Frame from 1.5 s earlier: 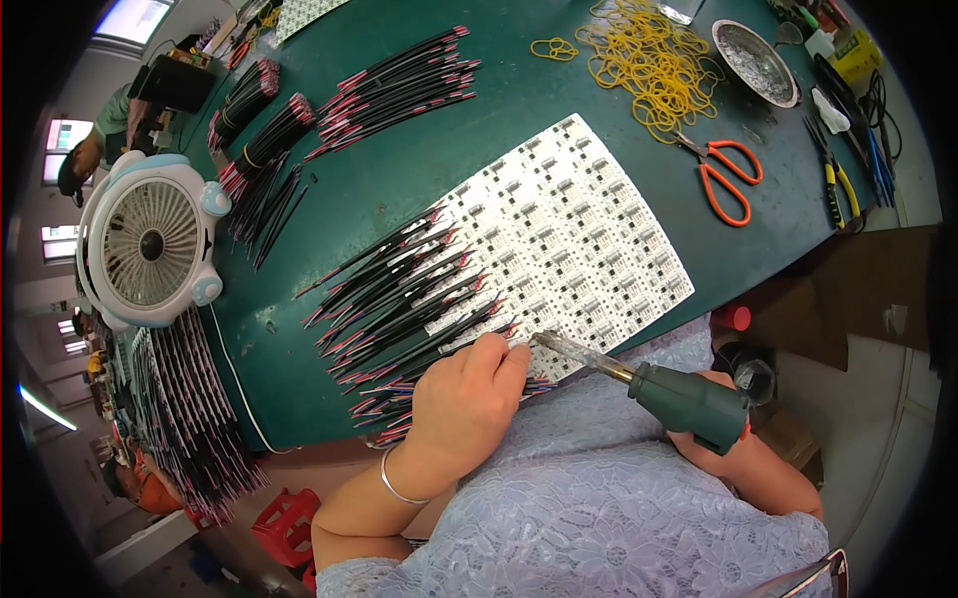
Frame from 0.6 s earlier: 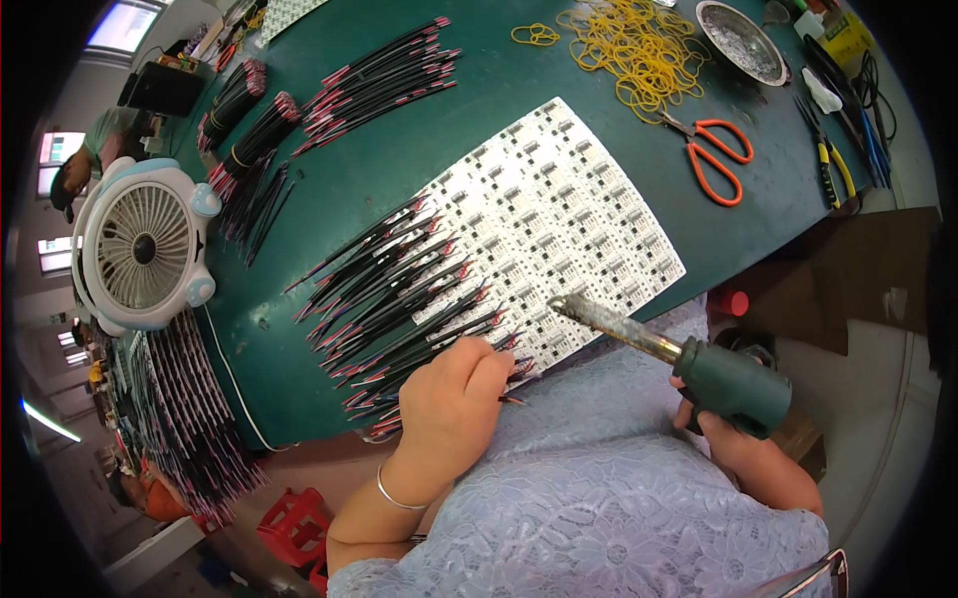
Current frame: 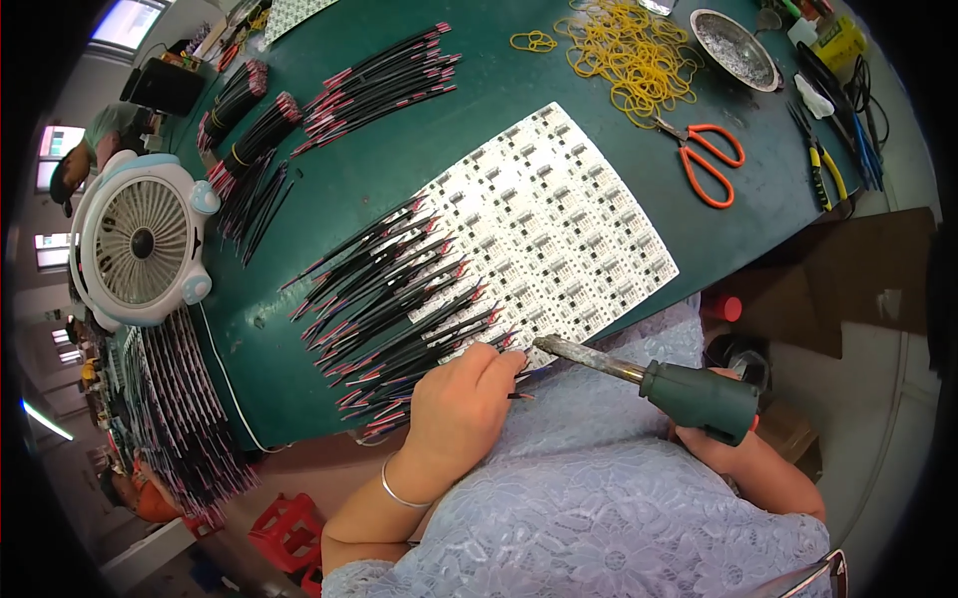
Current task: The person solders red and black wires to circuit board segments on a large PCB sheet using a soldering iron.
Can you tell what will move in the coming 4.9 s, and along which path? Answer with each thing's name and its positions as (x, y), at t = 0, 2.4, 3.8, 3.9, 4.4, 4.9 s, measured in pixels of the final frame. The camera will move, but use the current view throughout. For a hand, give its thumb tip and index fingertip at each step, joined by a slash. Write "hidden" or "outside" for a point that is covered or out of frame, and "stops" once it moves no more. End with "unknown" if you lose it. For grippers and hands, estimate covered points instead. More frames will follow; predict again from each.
green soldering gun: (689, 396) (688, 402) (730, 327) (729, 363) (696, 399) (729, 280)
few thin black wires with blue and red tips: (449, 398) (458, 401) (466, 394) stops
left hand: (502, 382)/(515, 361) (511, 386)/(524, 364) (521, 375)/(532, 352) (520, 376)/(534, 354) (520, 377)/(530, 356) (516, 377)/(526, 355)
right hand: (670, 428)/(661, 408) (677, 426)/(669, 410) (721, 373)/(700, 318) (708, 411)/(693, 371) (681, 424)/(673, 407) (727, 328)/(696, 267)

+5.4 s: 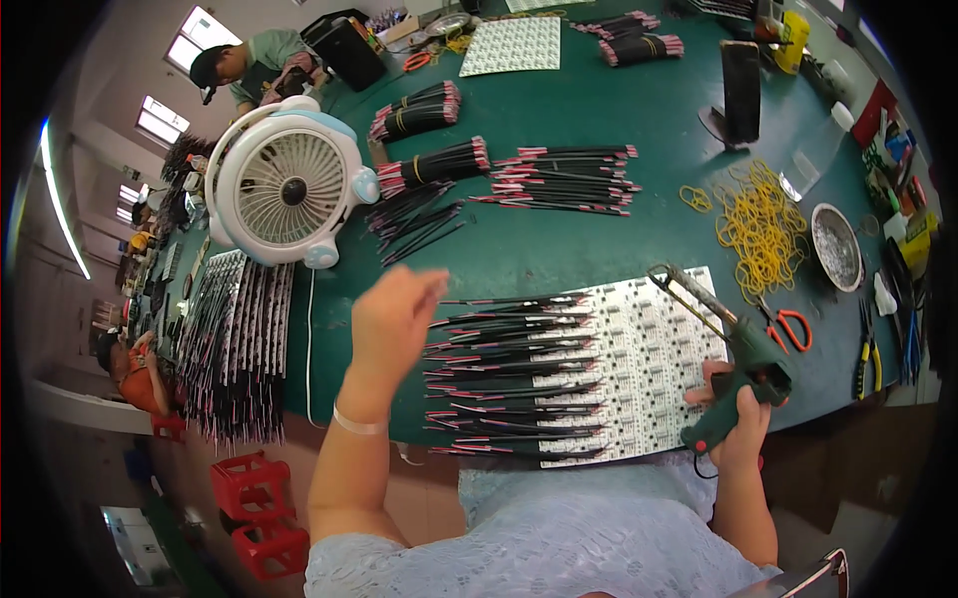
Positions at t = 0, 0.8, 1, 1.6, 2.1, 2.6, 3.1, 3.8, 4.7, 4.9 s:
green soldering gun: (747, 363) (747, 342) (748, 343) (749, 343) (747, 347) (739, 350) (746, 344) (751, 334) (758, 341) (759, 339)
handful of black wires with red and white tips: hidden hidden hidden hidden hidden hidden (557, 208) (551, 222) (387, 270) (385, 264)
loose pile of black wires with red and white tips: (561, 179) (561, 179) (561, 179) (561, 179) (561, 179) (561, 179) (560, 212) (568, 224) (555, 209) (555, 209)
rubber-banded bundle of black wires: (433, 166) (433, 166) (433, 166) (438, 141) stops
left hand: (442, 290)/(441, 277) (412, 197)/(404, 198) (420, 213)/(409, 216) (427, 151)/(426, 128) (416, 196)/(408, 195) (554, 151)/(552, 120) (558, 192)/(558, 178) (552, 245)/(548, 219) (378, 245)/(374, 219) (368, 233)/(362, 208)
right hand: (743, 389)/(735, 352) (749, 374)/(734, 345) (750, 373)/(735, 345) (748, 373)/(735, 346) (745, 374)/(728, 346) (741, 371)/(721, 343) (745, 369)/(723, 342) (752, 361)/(730, 334) stops

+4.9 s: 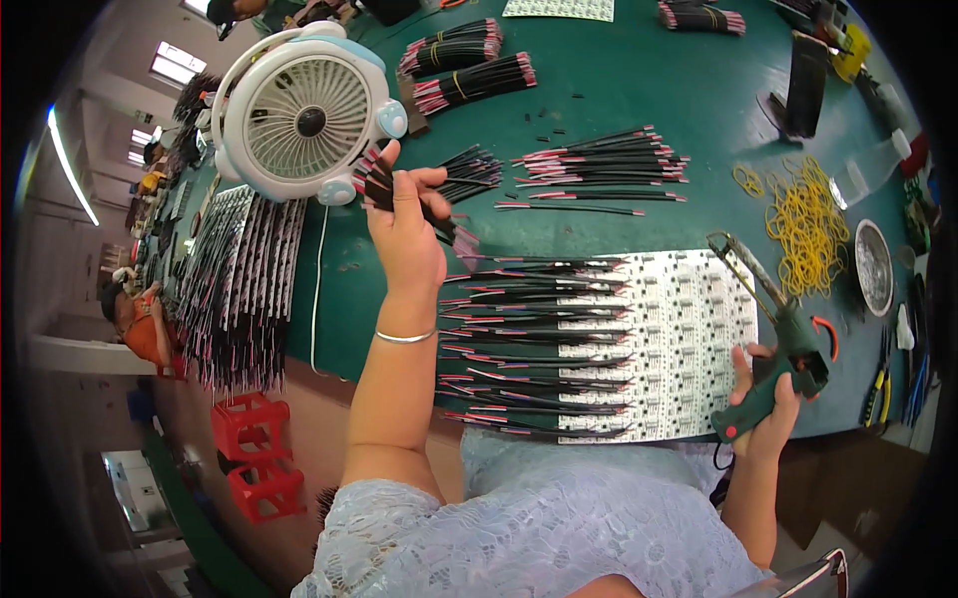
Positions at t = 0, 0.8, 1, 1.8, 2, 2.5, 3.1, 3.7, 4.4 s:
green soldering gun: (793, 347) (817, 354) (818, 395) (747, 383) (742, 387) (753, 383) (743, 389) (747, 390) (785, 387)
handful of black wires with red and white tips: (415, 205) (578, 276) (572, 286) (575, 282) (574, 283) (574, 281) (573, 280) (574, 278) (573, 264)
left hand: (399, 169)/(393, 142) (624, 284)/(648, 259) (610, 292)/(633, 275) (623, 292)/(642, 274) (622, 292)/(641, 275) (626, 290)/(639, 274) (621, 290)/(639, 278) (623, 289)/(640, 279) (609, 269)/(635, 251)
right hand: (787, 373)/(776, 339) (814, 392)/(794, 352) (784, 424)/(795, 365) (725, 408)/(724, 384) (716, 420)/(719, 392) (737, 400)/(738, 371) (721, 419)/(725, 389) (730, 403)/(729, 380) (754, 412)/(763, 369)

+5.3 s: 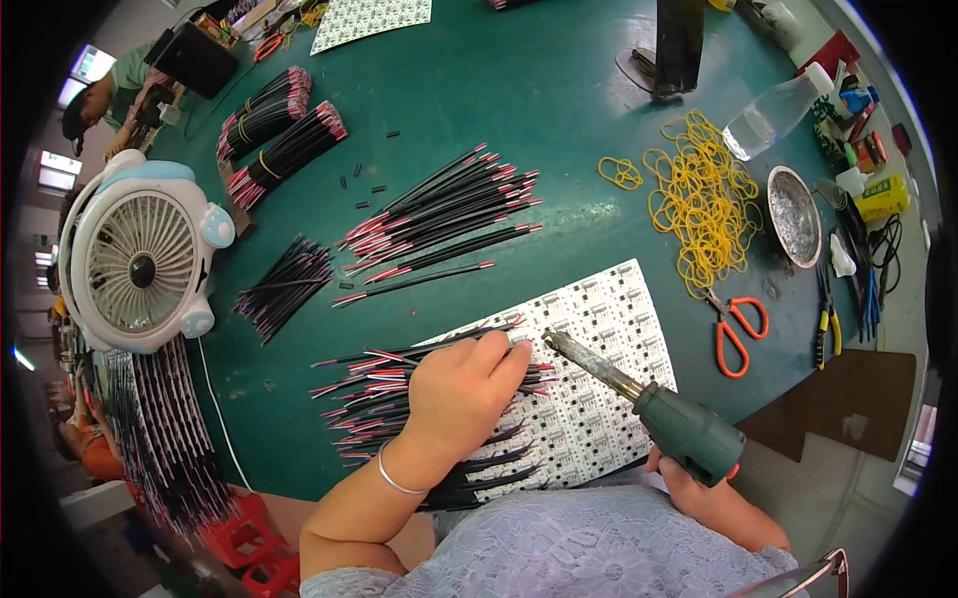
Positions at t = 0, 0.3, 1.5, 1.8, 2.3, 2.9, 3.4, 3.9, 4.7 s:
green soldering gun: (680, 426) (672, 422) (665, 432) (676, 435) (667, 436) (714, 435) (697, 443) (672, 450) (675, 456)
handful of black wires with red and white tips: (442, 383) (442, 383) (440, 382) (441, 381) (441, 382) (441, 402) stops
left hand: (508, 370)/(523, 349) (509, 369)/(522, 350) (511, 368)/(521, 353) (510, 369)/(520, 354) (507, 370)/(520, 356) (493, 394)/(523, 368) (514, 396)/(528, 369) stops
right hand: (651, 462)/(645, 436) (646, 463)/(643, 434) (644, 466)/(638, 445) (648, 475)/(640, 449) (643, 474)/(639, 449) (669, 465)/(668, 424) (668, 469)/(662, 446) (652, 468)/(644, 442) (649, 475)/(647, 446)

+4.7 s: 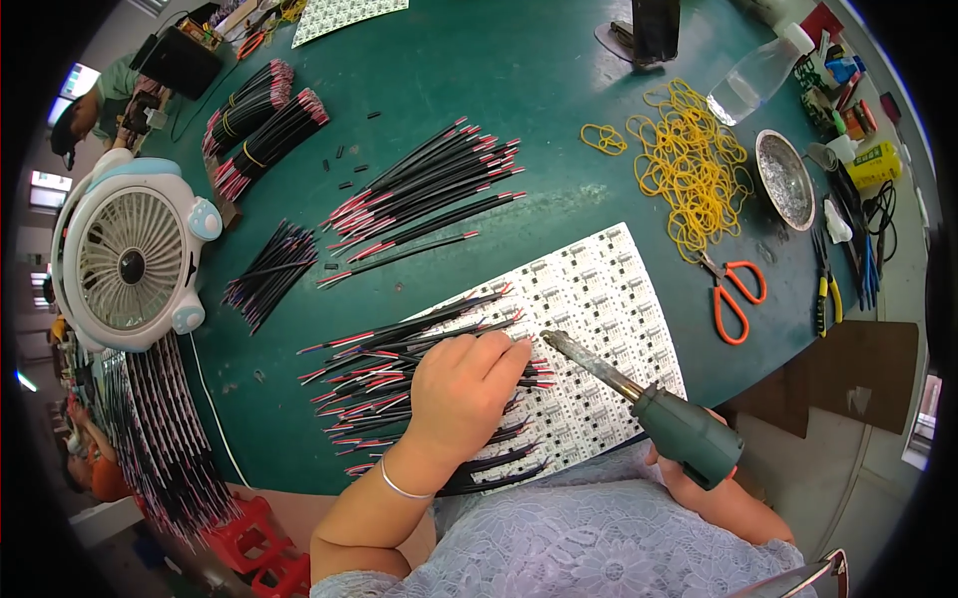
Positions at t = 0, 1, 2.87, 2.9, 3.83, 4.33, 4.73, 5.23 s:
green soldering gun: (678, 428) (673, 432) (670, 447) (670, 447) (669, 453) (676, 458) (668, 457) (696, 452)
handful of black wires with red and white tips: (439, 383) (439, 379) (449, 402) stops
left hand: (510, 369)/(521, 347) (507, 367)/(521, 348) (519, 389)/(531, 368) (519, 389)/(531, 368) (506, 394)/(531, 372) (505, 393)/(532, 373) (519, 387)/(530, 373) (503, 399)/(532, 376)
right hand: (653, 450)/(648, 419) (649, 462)/(640, 438) (642, 461)/(644, 433) (645, 462)/(644, 435) (645, 461)/(644, 445) (653, 462)/(647, 445) (640, 465)/(642, 445) (656, 463)/(659, 431)

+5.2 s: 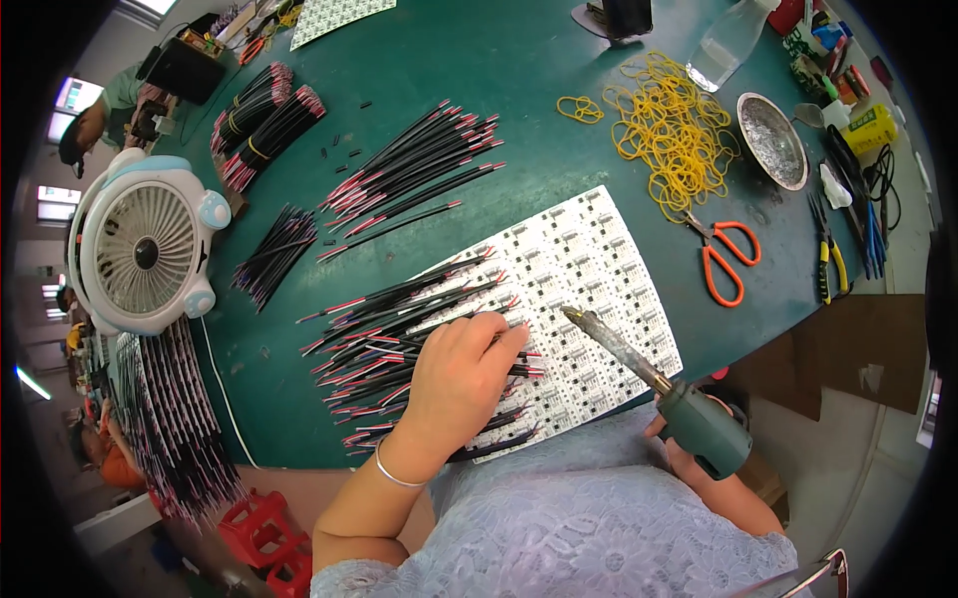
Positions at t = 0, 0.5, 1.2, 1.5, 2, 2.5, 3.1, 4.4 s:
green soldering gun: (696, 422) (690, 429) (685, 434) (679, 433) (675, 432) (680, 437) (687, 443) (689, 430)
handful of black wires with red and white tips: (440, 366) (444, 392) (450, 389) stops
left hand: (494, 365)/(521, 338) (503, 383)/(526, 342) (507, 378)/(528, 356) (508, 379)/(529, 358) (502, 382)/(529, 359) (517, 377)/(530, 356) (518, 376)/(530, 358) (515, 384)/(528, 362)
right hand: (654, 433)/(657, 399) (661, 431)/(657, 417) (657, 439)/(653, 428) (661, 446)/(652, 422) (646, 446)/(647, 427) (654, 450)/(652, 432) (648, 452)/(650, 423) (663, 449)/(659, 424)

